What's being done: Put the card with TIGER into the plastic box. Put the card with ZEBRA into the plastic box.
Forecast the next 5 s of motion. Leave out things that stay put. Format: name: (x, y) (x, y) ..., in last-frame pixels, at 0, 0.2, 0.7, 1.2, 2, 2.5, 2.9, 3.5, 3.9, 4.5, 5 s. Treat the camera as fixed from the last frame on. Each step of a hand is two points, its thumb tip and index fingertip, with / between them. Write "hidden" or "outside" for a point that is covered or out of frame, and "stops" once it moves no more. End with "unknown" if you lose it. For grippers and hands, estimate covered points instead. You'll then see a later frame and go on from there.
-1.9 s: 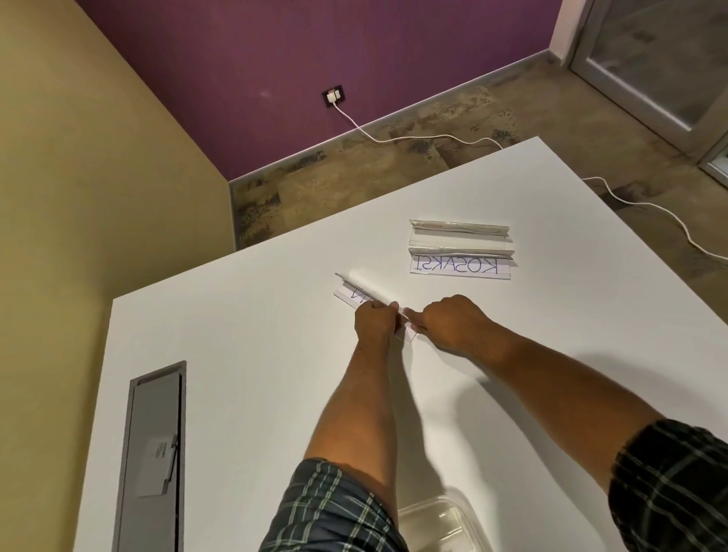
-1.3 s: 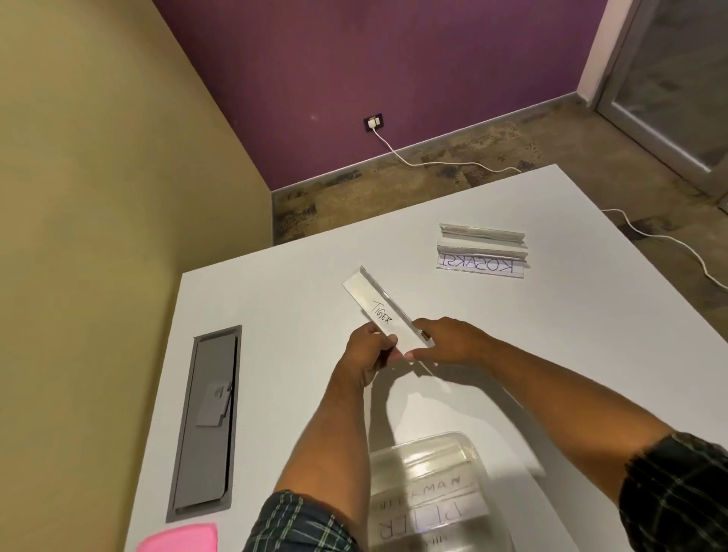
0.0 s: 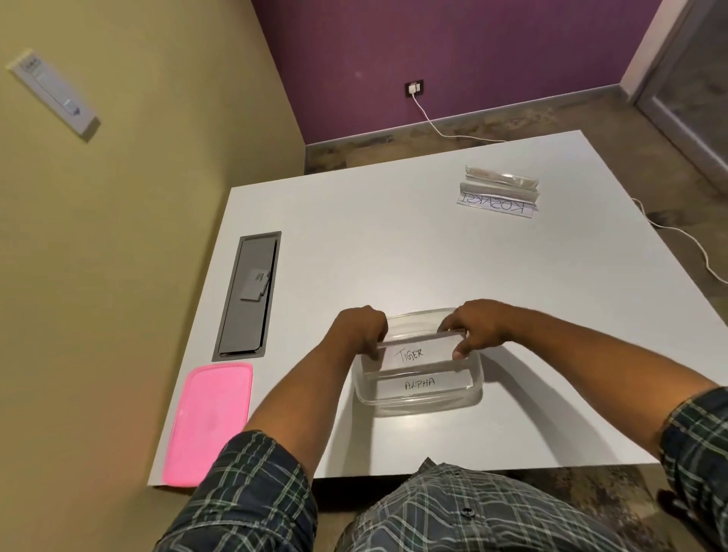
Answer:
TIGER name card in clear holder: (416, 353) (418, 362) (424, 376) (425, 381) stops
ZEBRA name card in clear holder: (498, 199) (498, 199) (498, 199) (498, 199) (498, 199) (498, 199) (496, 199) (491, 206) (469, 226) (423, 294) (412, 340)
left hand: (373, 361)/(374, 343) (372, 369)/(374, 349) (393, 390)/(379, 363) (382, 379)/(379, 372) (415, 288)/(407, 289) (464, 218)/(454, 216) (478, 192)/(456, 171) (465, 193)/(456, 188) (424, 223)/(427, 213) (381, 304)/(376, 296) (368, 346)/(367, 335)
right hand: (457, 358)/(441, 338) (454, 367)/(438, 342) (464, 374)/(445, 349) (468, 380)/(462, 360) (490, 253)/(491, 258) (538, 195)/(542, 193) (536, 182)/(530, 192) (519, 222)/(528, 214) (511, 236)/(518, 220) (478, 307)/(464, 285) (458, 353)/(451, 324)

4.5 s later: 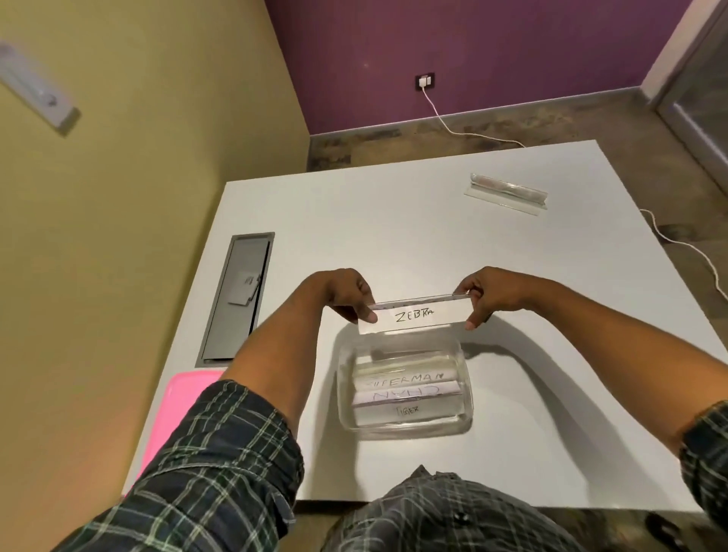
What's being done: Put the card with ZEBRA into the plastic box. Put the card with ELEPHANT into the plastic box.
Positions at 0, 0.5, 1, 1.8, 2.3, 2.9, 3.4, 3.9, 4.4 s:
ZEBRA name card in clear holder: (415, 314) (402, 361) (405, 366) (408, 371) (401, 369) stops
ELEPHANT name card in clear holder: (507, 193) (507, 193) (507, 193) (507, 193) (507, 193) (507, 193) (504, 192) (496, 200) (467, 245)
left hand: (370, 326)/(366, 315) (353, 369)/(353, 356) (355, 365)/(360, 361) (379, 357)/(365, 351) (418, 256)/(409, 262) (473, 194)/(467, 192) (477, 181)/(468, 167) (469, 194)/(462, 188) (420, 239)/(423, 235)
right hand: (472, 336)/(459, 310) (447, 384)/(442, 349) (455, 368)/(449, 351) (444, 376)/(447, 357) (505, 251)/(504, 234) (566, 185)/(584, 179) (545, 188)/(543, 198) (526, 214)/(535, 212) (513, 255)/(514, 238)

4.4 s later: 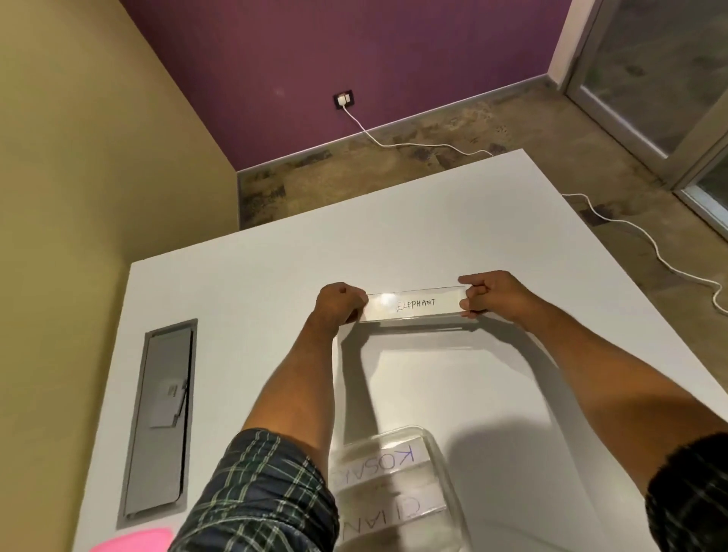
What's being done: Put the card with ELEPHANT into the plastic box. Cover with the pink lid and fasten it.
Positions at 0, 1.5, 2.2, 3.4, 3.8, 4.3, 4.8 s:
ELEPHANT name card in clear holder: (415, 304) (384, 520) (388, 518) stops
pink plastic lid: (134, 543) (134, 543) (134, 543) (134, 543) (134, 543) outside outside
left hand: (360, 312)/(363, 308) outside outside/(314, 544) (197, 541)/(200, 544) outside outside outside
right hand: (468, 314)/(465, 288) (439, 551)/(431, 497) (441, 535)/(427, 490) (281, 488)/(305, 477) (176, 537)/(173, 499) outside outside

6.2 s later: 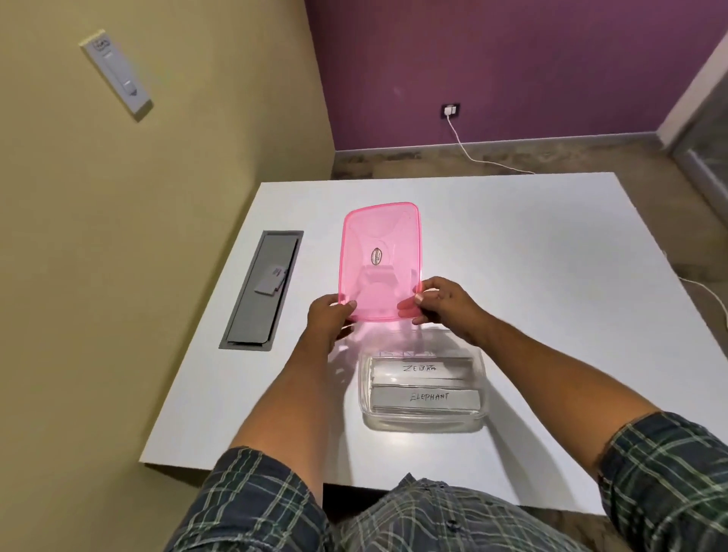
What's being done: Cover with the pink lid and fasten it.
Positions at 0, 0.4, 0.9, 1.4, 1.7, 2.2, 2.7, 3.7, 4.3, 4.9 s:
pink plastic lid: (380, 261) (422, 305) (424, 366) (424, 371) stops
left hand: (355, 309)/(347, 301) (360, 321)/(373, 303) (371, 341)/(365, 340) (370, 332)/(361, 342) (366, 333)/(358, 340) (366, 334)/(358, 334) (370, 333)/(363, 336) (371, 335)/(361, 348) (370, 336)/(360, 348) (370, 419)/(358, 410)
right hand: (416, 303)/(418, 298) (466, 321)/(463, 325) (467, 373)/(495, 387) (469, 361)/(499, 393) (470, 353)/(500, 389) (470, 352)/(489, 361) (467, 332)/(486, 355) (466, 332)/(481, 357) (465, 333)/(482, 355) (483, 417)/(499, 407)

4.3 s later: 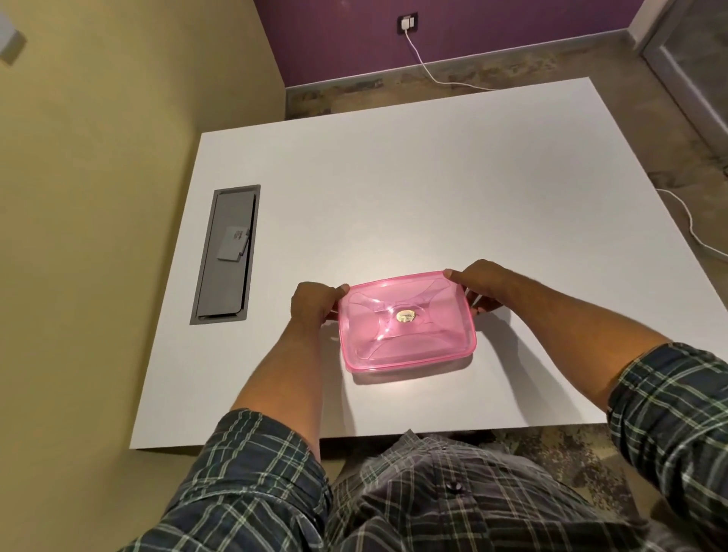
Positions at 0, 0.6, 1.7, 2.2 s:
left hand: (347, 290)/(339, 304) (357, 373)/(345, 366) (353, 372)/(344, 364) (398, 337)/(348, 309)
right hand: (445, 274)/(465, 293) (470, 355)/(484, 343) (463, 368)/(472, 348) (442, 276)/(474, 302)

